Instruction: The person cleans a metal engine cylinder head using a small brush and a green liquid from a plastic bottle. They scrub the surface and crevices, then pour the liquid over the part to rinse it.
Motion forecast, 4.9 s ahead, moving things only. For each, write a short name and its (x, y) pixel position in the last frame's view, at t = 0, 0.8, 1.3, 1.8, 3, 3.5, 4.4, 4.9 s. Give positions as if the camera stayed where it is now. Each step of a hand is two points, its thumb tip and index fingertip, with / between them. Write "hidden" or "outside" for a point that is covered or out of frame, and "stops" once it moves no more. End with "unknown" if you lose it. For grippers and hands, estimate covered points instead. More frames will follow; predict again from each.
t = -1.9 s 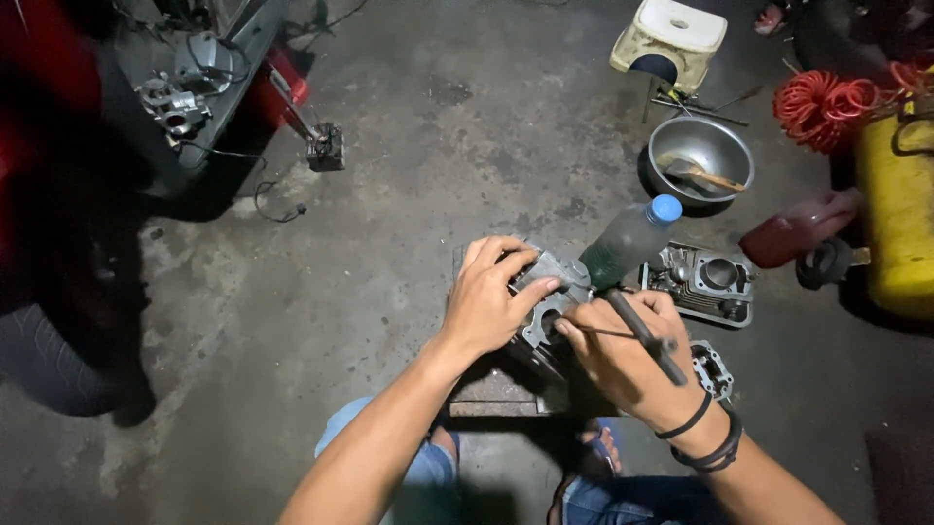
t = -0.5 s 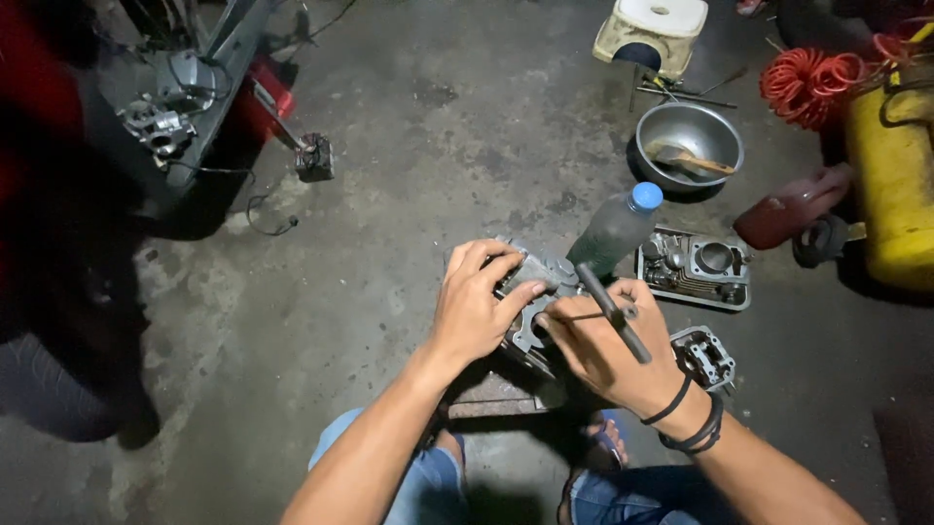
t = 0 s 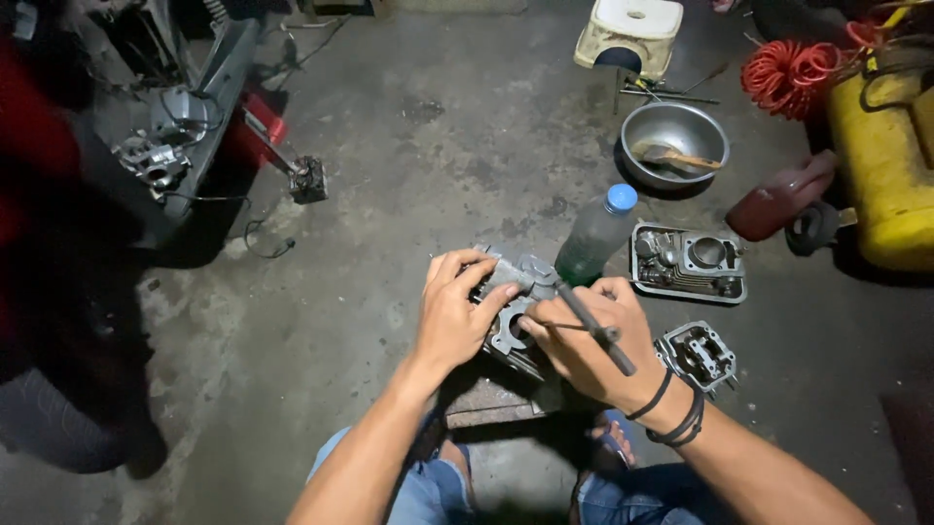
metal T-handle wrench: (581, 328) (578, 331) (563, 337) (564, 325) (575, 308) (583, 332) (597, 317) (611, 347)
right hand: (529, 321)/(541, 326) (537, 327)/(543, 331) (531, 329)/(543, 335) (536, 320)/(540, 327) (534, 323)/(544, 327) (542, 323)/(555, 328) (545, 326)/(544, 324) (655, 376)/(629, 354)

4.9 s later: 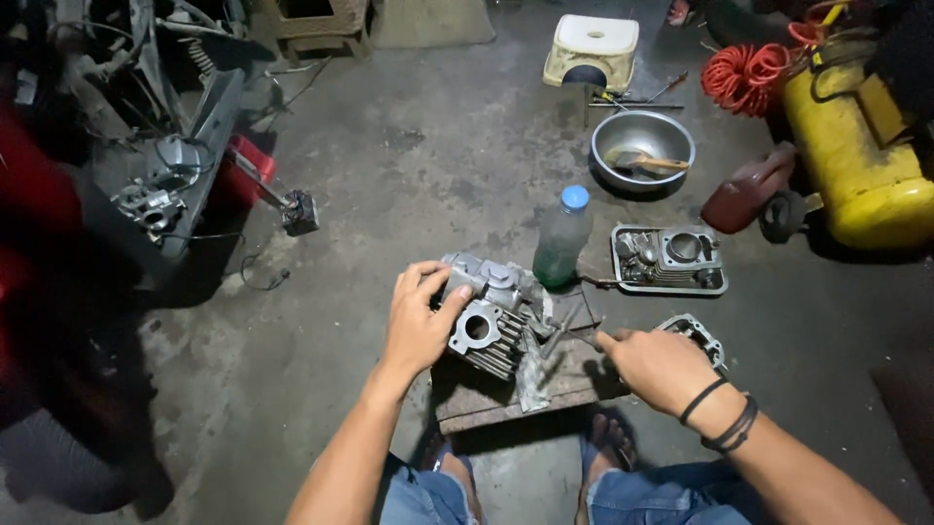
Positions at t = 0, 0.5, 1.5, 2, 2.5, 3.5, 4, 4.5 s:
finned metal cylinder head: (480, 314) (474, 309) (469, 315) (463, 315) (468, 330) stops
metal T-handle wrench: (584, 337) (570, 360) (577, 375) stops
blue-capped plastic bottle of green liquid: (562, 238) (562, 238) (562, 238) (599, 200) (525, 373) (359, 403) (370, 394) (360, 390)
dirty grey rag: (534, 357) (534, 357) (534, 357) (534, 357) (536, 336) (539, 311) (593, 275) (625, 231)
left hand: (468, 291)/(458, 277) (457, 280)/(450, 263) (444, 301)/(432, 285) (443, 301)/(432, 283) (499, 451)/(499, 433) (389, 421)/(322, 389) (399, 415)/(333, 379) (377, 419)/(320, 372)
right hand: (629, 361)/(604, 344) (594, 347)/(598, 353) (560, 273)/(598, 231) (582, 215)/(599, 197) (541, 349)/(517, 305) (544, 281)/(559, 287) (625, 209)/(632, 208) (712, 188)/(718, 177)

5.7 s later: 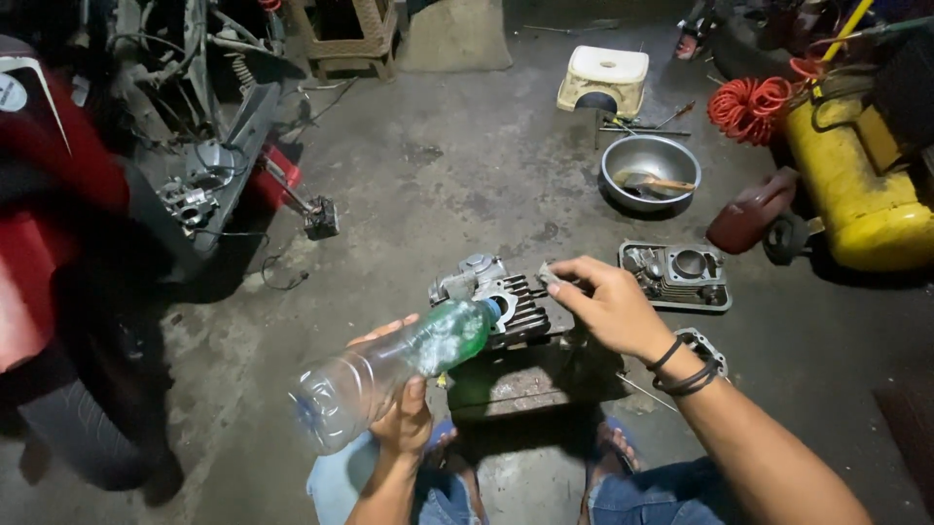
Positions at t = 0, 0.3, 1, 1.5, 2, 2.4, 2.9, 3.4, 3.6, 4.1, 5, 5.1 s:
blue-capped plastic bottle of green liquid: (394, 366) (391, 368) (393, 370) (393, 372) (393, 371) (396, 370) (394, 365) (376, 358) (381, 363) (386, 362) stops
dirty grey rag: (562, 292) (529, 291) (524, 286) (533, 289) (506, 281) (537, 295) (559, 289) hidden hidden hidden hidden hidden
left hand: (420, 376)/(378, 337) (417, 375)/(375, 339) (418, 379)/(373, 351) (425, 380)/(382, 339) (419, 375)/(374, 339) (422, 372)/(377, 337) (428, 366)/(396, 332) (403, 373)/(379, 330) (396, 378)/(352, 342) (412, 374)/(362, 336) (403, 385)/(361, 342) (400, 384)/(362, 342)
right hand: (554, 286)/(547, 273) (533, 306)/(523, 290) (537, 314)/(514, 301) (539, 316)/(518, 306) (523, 304)/(496, 286) (547, 323)/(515, 302) (559, 306)/(537, 298) (523, 305)/(507, 303) (519, 309)/(518, 314) (519, 305)/(519, 308) (526, 313)/(520, 310) (526, 332)/(520, 307)

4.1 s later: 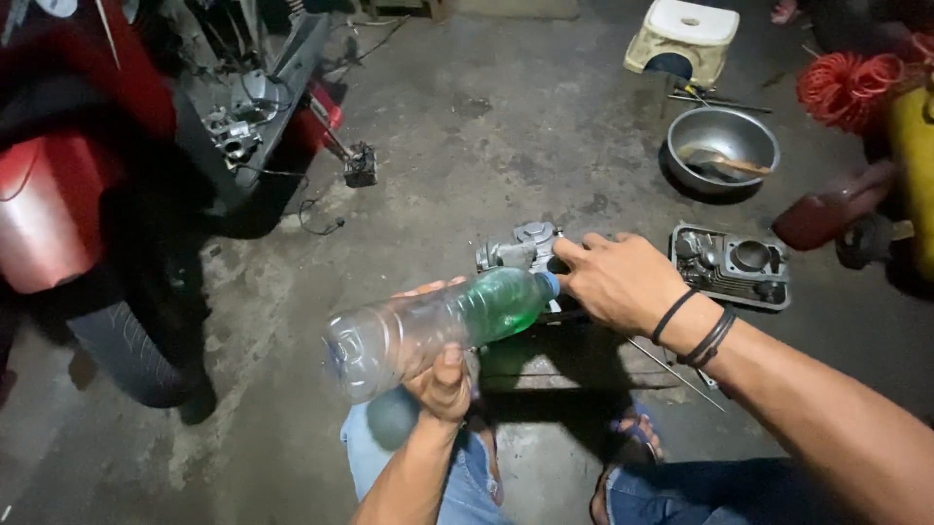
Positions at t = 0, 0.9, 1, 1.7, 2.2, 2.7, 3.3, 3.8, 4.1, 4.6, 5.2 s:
blue-capped plastic bottle of green liquid: (436, 327) (440, 333) (440, 332) (433, 320) (440, 325) (445, 311) (435, 318) (437, 317) (439, 313) (434, 314) (438, 303)
left hand: (464, 342)/(413, 295) (454, 353)/(412, 302) (451, 352)/(412, 302) (433, 338)/(404, 293) (440, 343)/(410, 297) (442, 331)/(434, 373) (430, 337)/(412, 294) (432, 337)/(401, 291) (436, 329)/(408, 285) (433, 334)/(387, 287) (434, 321)/(404, 281)
right hand: (575, 282)/(573, 285) (580, 290)/(574, 287) (577, 311)/(574, 284) (577, 286)/(582, 288) (573, 290)/(582, 291) (559, 309)/(578, 290) (564, 292)/(565, 277) (575, 289)/(577, 291) (575, 290)/(574, 290) (564, 308)/(568, 280) (571, 316)/(576, 273)

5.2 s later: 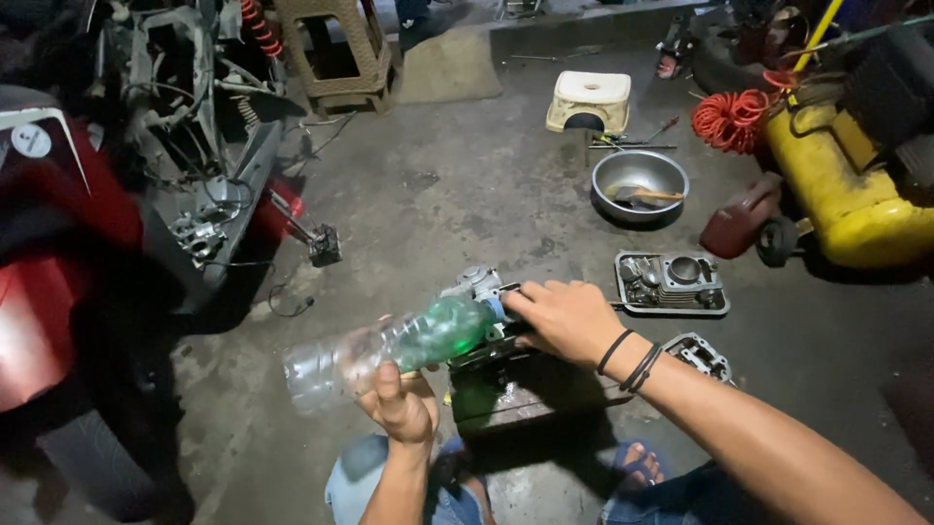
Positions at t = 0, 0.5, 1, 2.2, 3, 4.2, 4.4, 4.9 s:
blue-capped plastic bottle of green liquid: (394, 350) (387, 354) (386, 354) (370, 358) (378, 357) (361, 364) stops
left hand: (391, 365)/(362, 336) (394, 361)/(354, 343) (405, 368)/(353, 336) (376, 373)/(339, 342) (384, 378)/(361, 367) (354, 376)/(331, 351) (354, 373)/(333, 353) (352, 377)/(359, 388)
right hand: (520, 343)/(514, 303) (531, 319)/(529, 275) (533, 327)/(510, 300) (509, 315)/(524, 319) (511, 309)/(500, 313) (520, 309)/(526, 314) (523, 298)/(522, 293) (517, 300)/(525, 313)

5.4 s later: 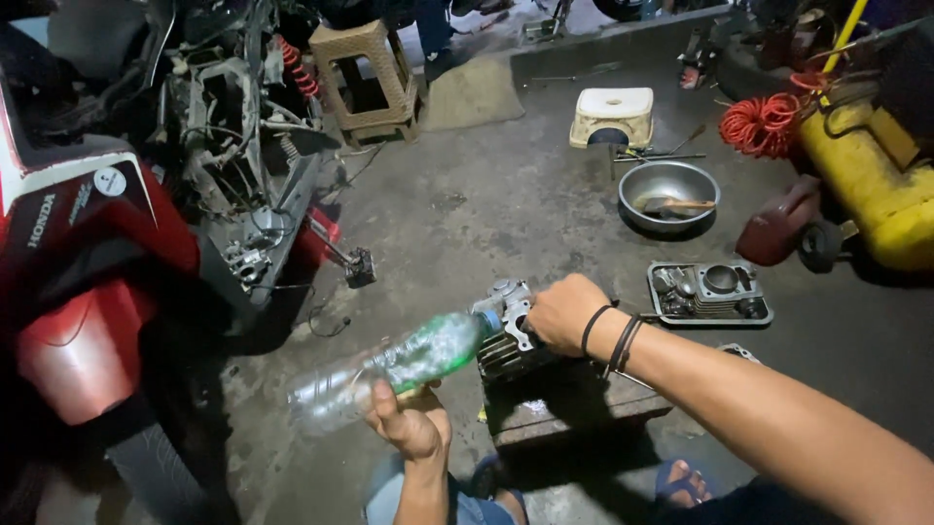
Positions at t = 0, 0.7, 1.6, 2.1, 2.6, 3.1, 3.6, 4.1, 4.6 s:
finned metal cylinder head: (515, 325) (515, 325) (523, 322) (533, 327) (549, 340) stops
blue-capped plastic bottle of green liquid: (393, 369) (492, 338) (589, 287) (578, 268) stops
dirty grey rag: hidden (607, 281) (579, 195) (640, 279) (604, 369) (580, 361) (634, 322) (583, 360) (623, 379)
left hand: (388, 384)/(387, 379) (453, 358)/(483, 341) (531, 378)/(483, 289) (539, 385)/(517, 307) (542, 394)/(547, 320) stops
right hand: (545, 321)/(556, 329) (591, 287)/(601, 225) (569, 241)/(573, 189) (623, 293)/(626, 246) (631, 400)/(607, 371) (598, 382)/(585, 367) (630, 343)/(637, 307) (599, 375)/(587, 366) (646, 362)/(646, 337)

